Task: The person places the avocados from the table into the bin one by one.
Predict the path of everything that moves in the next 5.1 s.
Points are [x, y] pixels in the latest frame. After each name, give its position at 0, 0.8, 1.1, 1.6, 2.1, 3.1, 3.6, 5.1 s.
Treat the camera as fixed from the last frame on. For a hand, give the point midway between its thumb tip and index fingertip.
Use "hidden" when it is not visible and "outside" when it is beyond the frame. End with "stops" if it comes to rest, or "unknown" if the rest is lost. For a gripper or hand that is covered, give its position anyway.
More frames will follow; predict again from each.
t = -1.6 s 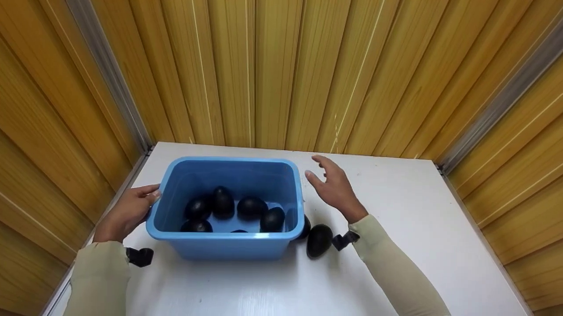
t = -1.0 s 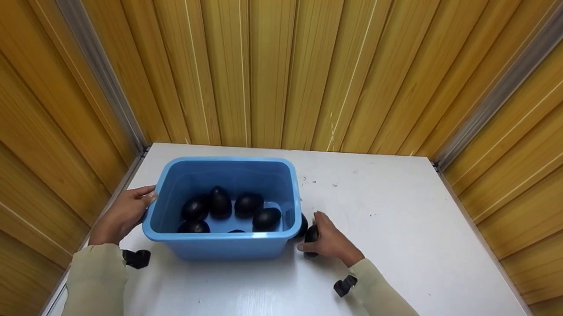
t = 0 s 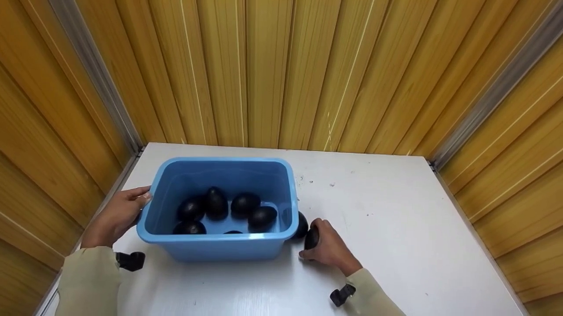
dark avocado: [313, 240] [316, 235] [317, 226] [319, 211] [293, 193] [218, 189] [214, 227] [214, 227]
right hand: [309, 246] [313, 240] [313, 233] [314, 216] [288, 199] [213, 196] [214, 183] [285, 225]

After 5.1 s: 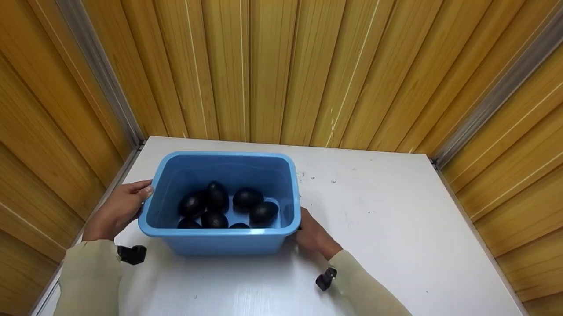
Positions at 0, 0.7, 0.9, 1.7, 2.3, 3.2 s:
dark avocado: hidden hidden hidden [303, 215] [307, 203] [303, 181]
right hand: [286, 220] [296, 228] [295, 228] [299, 217] [304, 205] [302, 182]

